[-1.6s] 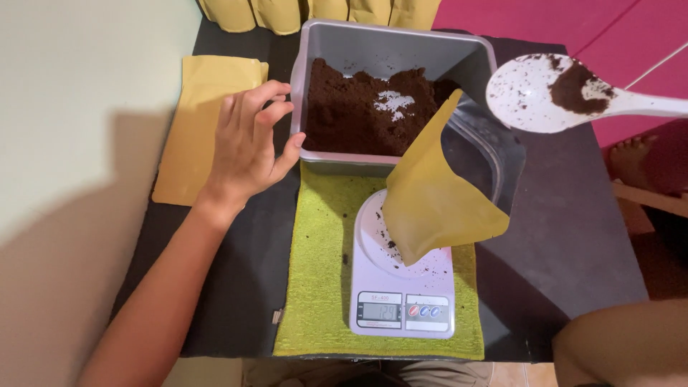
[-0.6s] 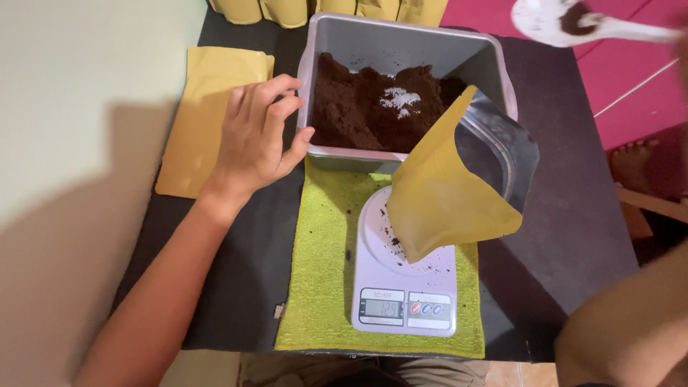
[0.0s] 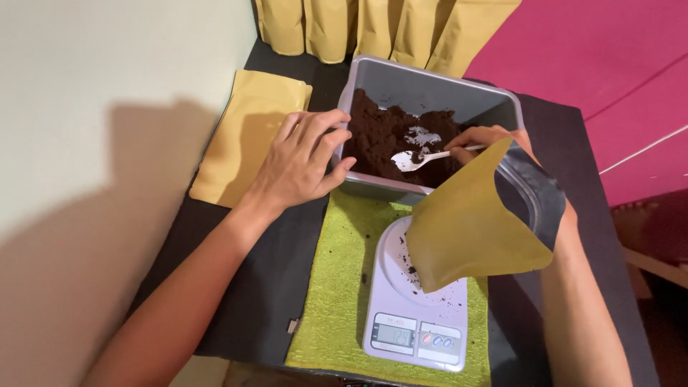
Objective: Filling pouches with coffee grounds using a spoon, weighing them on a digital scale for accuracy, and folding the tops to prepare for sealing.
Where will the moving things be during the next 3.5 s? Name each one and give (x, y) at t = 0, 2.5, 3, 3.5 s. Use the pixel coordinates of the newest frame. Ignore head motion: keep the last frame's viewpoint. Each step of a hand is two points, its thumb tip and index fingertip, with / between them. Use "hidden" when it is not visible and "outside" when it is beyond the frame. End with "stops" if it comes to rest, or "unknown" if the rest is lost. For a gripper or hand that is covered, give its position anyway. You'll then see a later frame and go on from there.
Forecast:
white plastic spoon: (424, 158) hidden hidden (571, 169)

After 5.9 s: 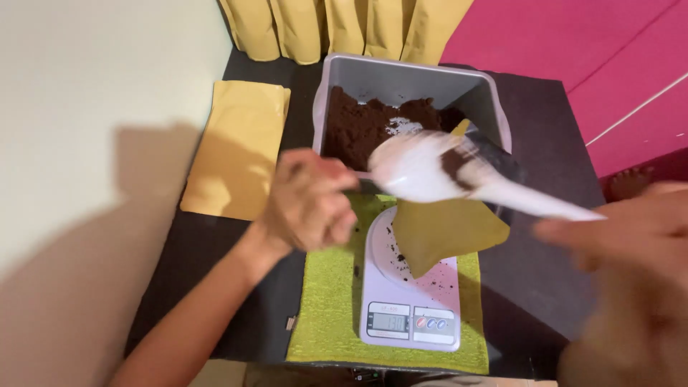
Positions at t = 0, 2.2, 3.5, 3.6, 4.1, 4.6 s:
white plastic spoon: (473, 181) (343, 138) (338, 134) stops
open yellow foil-lined pouch: (449, 218) (449, 218) (465, 205) (474, 204) (328, 210) (290, 202)
left hand: (348, 214)/(343, 205) (336, 120)/(345, 121) (449, 156)/(446, 169) (448, 154)/(446, 164) (283, 175)/(284, 189) (238, 180)/(243, 188)

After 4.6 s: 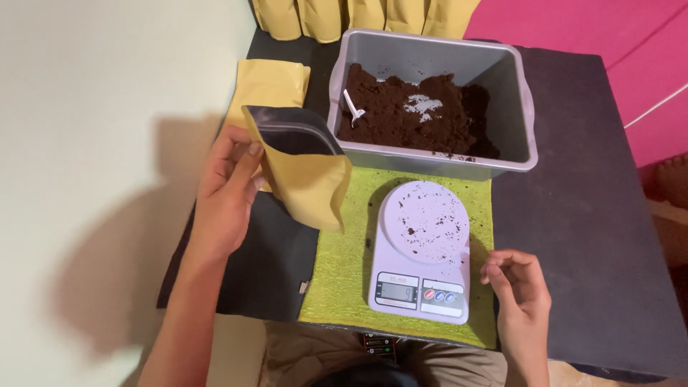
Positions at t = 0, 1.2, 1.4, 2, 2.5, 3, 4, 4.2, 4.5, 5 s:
open yellow foil-lined pouch: (303, 168) (291, 183) (291, 183) (291, 183) (291, 183) (291, 183) (285, 172) (302, 169) (438, 156) (487, 168)
white digital kitchen scale: (421, 253) (421, 253) (421, 253) (424, 251) (532, 268) (588, 271) (583, 249) stops
left hand: (256, 146)/(260, 154) (283, 243)/(244, 214) (328, 303)/(310, 272) (400, 317)/(386, 250) (498, 336)/(486, 256) (558, 348)/(560, 267) (273, 220)/(267, 221) (281, 218)/(280, 217) (376, 190)/(372, 187) (406, 183)/(406, 167)
right hand: (492, 266)/(492, 258) (484, 269)/(483, 255) (474, 285)/(485, 251) (430, 323)/(467, 259) (531, 347)/(573, 284) (594, 347)/(636, 292) (492, 263)/(481, 244) (458, 223)/(438, 202) (465, 197)/(463, 188) (502, 206)/(506, 196)

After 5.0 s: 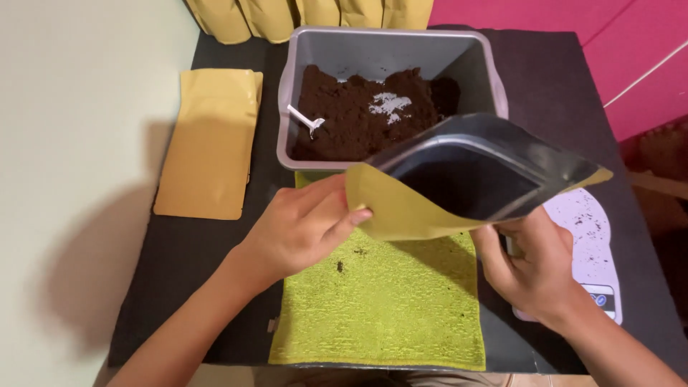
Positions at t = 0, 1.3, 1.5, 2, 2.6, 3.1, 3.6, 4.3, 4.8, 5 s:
open yellow foil-lined pouch: (457, 185) (480, 181) (436, 205) (442, 178) (437, 188) (415, 205) (475, 202) (420, 207) (473, 227) (483, 220)
left hand: (364, 213)/(364, 192) (351, 202)/(344, 220) (368, 244)/(352, 214) (355, 231)/(349, 237) (347, 230)/(340, 218) (348, 239)/(333, 246) (351, 225)/(342, 233) (346, 242)/(339, 244) (340, 233)/(339, 240) (344, 234)/(341, 239)
right hand: (479, 222)/(481, 212) (487, 218)/(499, 235) (448, 231)/(460, 226) (451, 224)/(457, 229) (443, 229)/(454, 225) (430, 234)/(441, 238) (485, 237)/(481, 239) (434, 241)/(447, 243) (459, 231)/(466, 226) (464, 242)/(474, 227)

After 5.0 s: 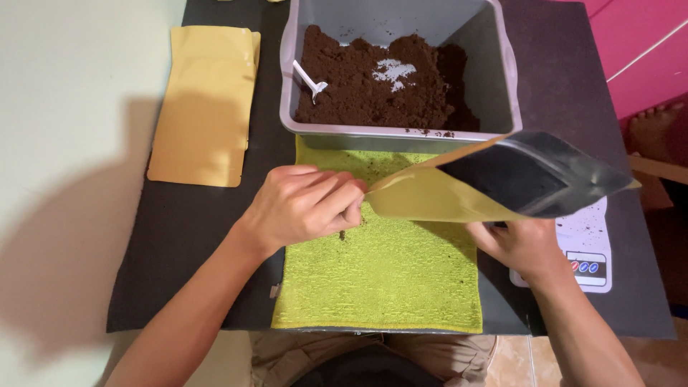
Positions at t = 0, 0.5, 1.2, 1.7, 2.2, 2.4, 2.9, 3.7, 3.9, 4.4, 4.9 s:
open yellow foil-lined pouch: (489, 183) (425, 175) (495, 184) (426, 176) (453, 183) (453, 185) (421, 188) (476, 185) (422, 175) (436, 168) (489, 192)
left hand: (352, 194)/(349, 200) (354, 204)/(343, 208) (359, 187)/(353, 196) (353, 207)/(340, 208) (354, 197)/(352, 204) (355, 196)/(349, 204) (351, 220)/(328, 221) (363, 194)/(349, 205) (359, 211)/(347, 197) (354, 200)/(343, 208) (360, 191)/(354, 201)
right hand: (466, 207)/(476, 193) (438, 207)/(450, 209) (466, 206)/(469, 199) (436, 205)/(452, 206) (465, 209)/(462, 202) (468, 211)/(465, 205) (438, 212)/(449, 208) (461, 204)/(467, 207) (444, 215)/(464, 223) (447, 201)/(455, 207) (466, 209)/(468, 207)

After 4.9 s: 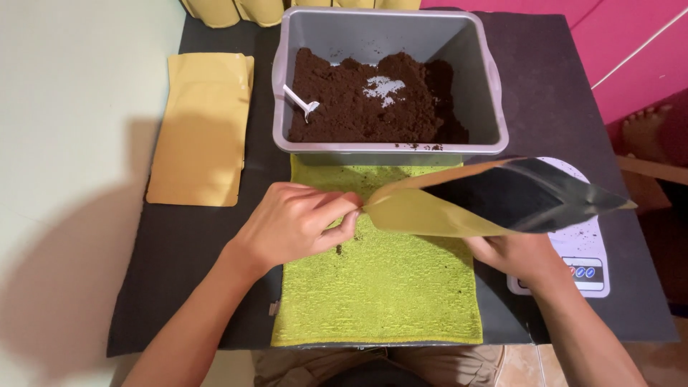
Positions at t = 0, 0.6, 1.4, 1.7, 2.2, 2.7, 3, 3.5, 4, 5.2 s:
open yellow foil-lined pouch: (478, 202) (413, 193) (439, 188) (419, 193) (453, 174) (437, 186) (412, 186) (461, 178) (411, 193) (432, 189)
left hand: (352, 206)/(347, 216) (344, 230)/(335, 226) (352, 219)/(346, 196) (344, 222)/(343, 211) (349, 203)/(348, 211) (351, 216)/(345, 193) (342, 222)/(335, 215) (352, 205)/(349, 214) (343, 222)/(335, 203) (348, 220)/(331, 224)
right hand: (459, 219)/(460, 217) (425, 221)/(436, 219) (454, 219)/(464, 210) (428, 221)/(444, 211) (457, 208)/(461, 210) (447, 217)/(463, 217) (427, 222)/(444, 219) (462, 210)/(470, 213) (432, 225)/(448, 215) (454, 222)/(462, 215)

